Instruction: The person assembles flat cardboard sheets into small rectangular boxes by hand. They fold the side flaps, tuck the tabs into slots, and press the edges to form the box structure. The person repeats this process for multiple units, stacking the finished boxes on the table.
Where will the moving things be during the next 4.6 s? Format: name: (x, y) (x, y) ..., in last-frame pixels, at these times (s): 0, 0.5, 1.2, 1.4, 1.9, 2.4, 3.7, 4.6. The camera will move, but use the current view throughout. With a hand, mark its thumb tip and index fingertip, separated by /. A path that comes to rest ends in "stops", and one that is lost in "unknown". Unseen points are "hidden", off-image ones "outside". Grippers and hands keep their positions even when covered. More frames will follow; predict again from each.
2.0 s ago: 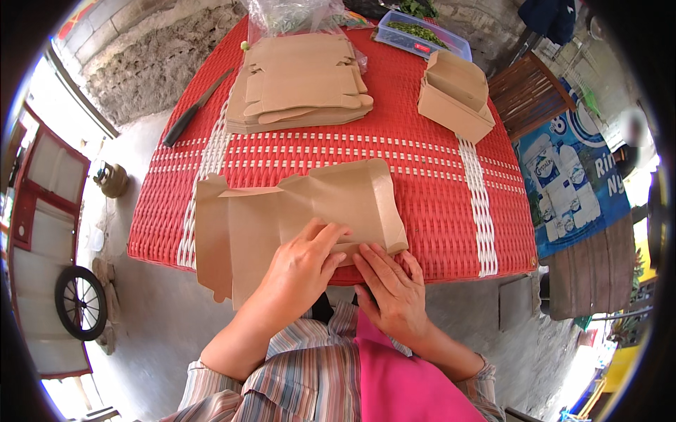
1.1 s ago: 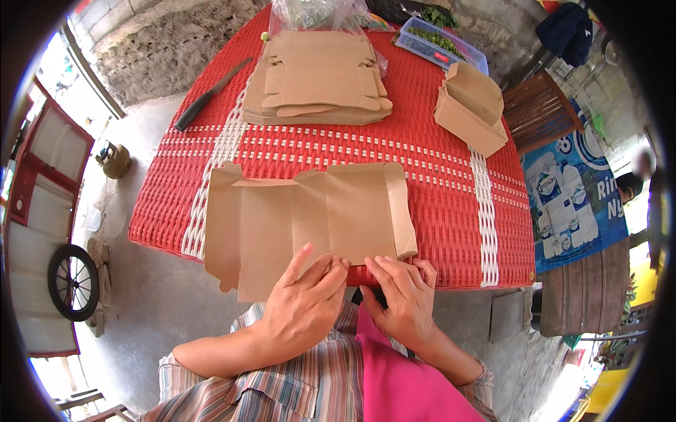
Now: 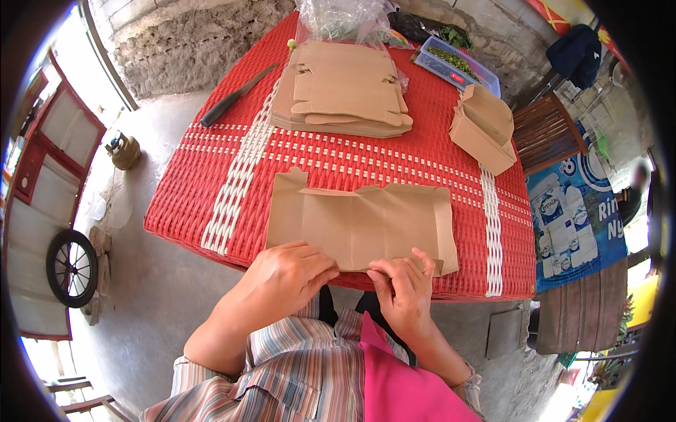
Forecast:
brown cardboard folding box: (359, 227) (360, 219) (356, 213) (358, 214) (358, 214) (357, 215) (355, 215) (361, 216)
left hand: (330, 276)/(331, 264) (338, 253)/(343, 222) (328, 291)/(338, 257) (329, 295)/(336, 256) (307, 295)/(314, 262) (294, 301)/(297, 264) (290, 271)/(291, 249) (251, 278)/(251, 258)
right hand: (370, 274)/(372, 262) (376, 273)/(370, 256) (364, 288)/(363, 257) (359, 289)/(358, 256) (354, 287)/(358, 254) (351, 288)/(353, 255) (352, 286)/(356, 254) (384, 294)/(384, 272)

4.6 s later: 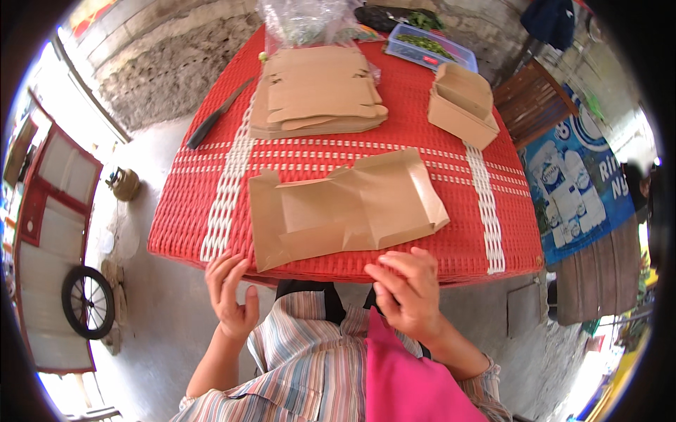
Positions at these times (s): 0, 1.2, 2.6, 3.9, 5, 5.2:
brown cardboard folding box: (346, 211) (367, 200) (357, 172) (399, 202) (373, 217) (370, 214)
left hand: (251, 284)/(249, 265) (340, 255)/(341, 264) (347, 275)/(350, 273) (361, 268)/(373, 241) (372, 280)/(365, 255) (368, 279)/(361, 254)
right hand: (380, 285)/(375, 263) (356, 311)/(352, 289) (365, 280)/(369, 281) (412, 248)/(419, 224) (416, 253)/(435, 246) (402, 264)/(416, 258)

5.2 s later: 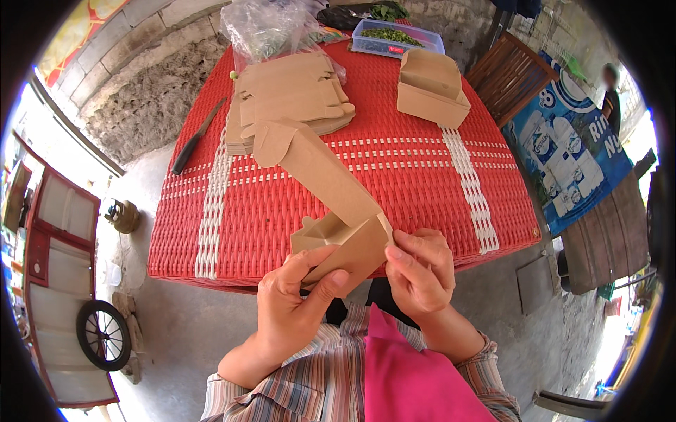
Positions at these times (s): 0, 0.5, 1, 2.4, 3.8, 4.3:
brown cardboard folding box: (338, 211) (336, 214) (328, 217) (315, 208) (309, 213) (308, 215)
left hand: (344, 274)/(336, 251) (341, 273)/(339, 255) (342, 276)/(340, 258) (243, 234)/(264, 206) (319, 241)/(321, 240) (318, 240)/(320, 236)
right hand: (378, 256)/(385, 247) (376, 254)/(384, 250) (385, 266)/(384, 246) (374, 248)/(401, 193) (341, 274)/(342, 255) (339, 273)/(347, 264)

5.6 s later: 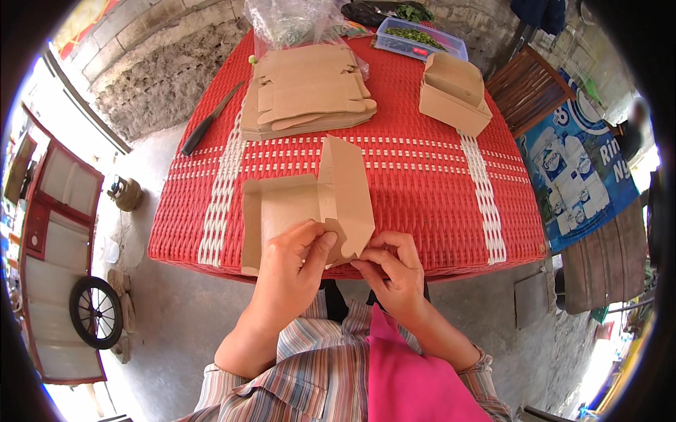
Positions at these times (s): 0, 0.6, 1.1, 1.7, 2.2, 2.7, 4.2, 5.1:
brown cardboard folding box: (312, 211) (314, 212) (325, 222) (331, 221) (334, 219) (318, 210) (371, 166) (356, 150)
left hand: (330, 235)/(327, 240) (347, 263)/(343, 225) (358, 283)/(351, 261) (357, 263)/(355, 248) (356, 259)/(359, 249) (352, 263)/(369, 248) (334, 238)/(337, 203) (306, 109)/(309, 83)
right hand: (357, 262)/(363, 253) (376, 256)/(394, 240) (379, 269)/(387, 272) (387, 261)/(384, 256) (388, 256)/(381, 242) (386, 252)/(387, 228) (363, 251)/(363, 241) (403, 115)/(412, 78)

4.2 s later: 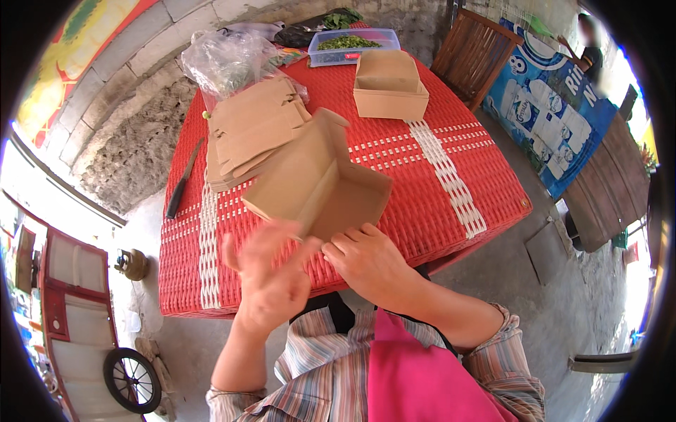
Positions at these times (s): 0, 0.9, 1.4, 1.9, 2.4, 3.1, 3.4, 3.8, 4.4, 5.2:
brown cardboard folding box: (322, 185) (303, 176) (306, 181) (292, 183) (282, 188) (277, 189) (283, 181) (291, 181) (287, 182) (280, 185)
left hand: (302, 260)/(290, 230) (251, 153)/(247, 129) (257, 167)/(241, 148) (317, 155)/(310, 153) (291, 162)/(281, 154) (297, 164)/(291, 159) (299, 168)/(292, 163) (305, 165)/(301, 169) (314, 168)/(304, 168) (313, 172)/(309, 161)
right hand: (339, 263)/(336, 254) (334, 129)/(331, 92) (348, 143)/(334, 110) (334, 162)/(307, 125) (325, 162)/(330, 148) (322, 156)/(321, 137) (325, 154)/(328, 145) (325, 153)/(327, 148) (324, 155)/(327, 150) (326, 171)/(330, 160)

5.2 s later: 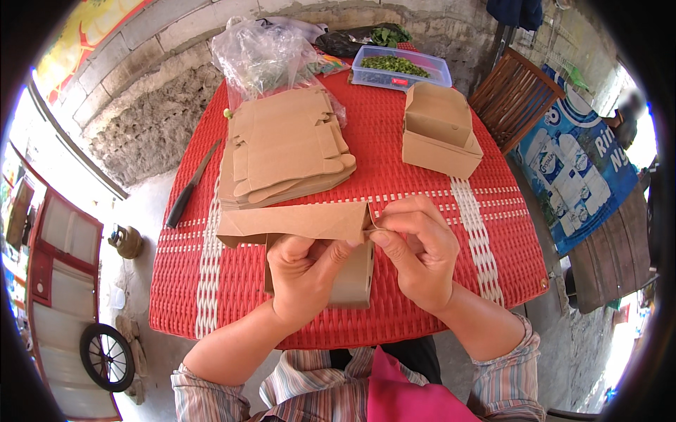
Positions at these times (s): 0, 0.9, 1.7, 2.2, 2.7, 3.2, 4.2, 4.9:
brown cardboard folding box: (312, 245) (298, 235) (304, 238) (308, 233) (364, 205) (366, 215) stops
left hand: (353, 236)/(351, 221) (357, 237)/(353, 223) (349, 224)/(352, 216) (357, 221)/(361, 209) (302, 215)/(306, 191) (317, 195)/(310, 154) (314, 210)/(316, 191) (325, 210)/(325, 190)
right hand: (370, 240)/(377, 229) (370, 240)/(376, 225) (369, 220)/(378, 205) (371, 210)/(381, 203) (404, 149)/(399, 122) (404, 163)/(397, 135) (358, 199)/(355, 192) (353, 206)/(356, 193)

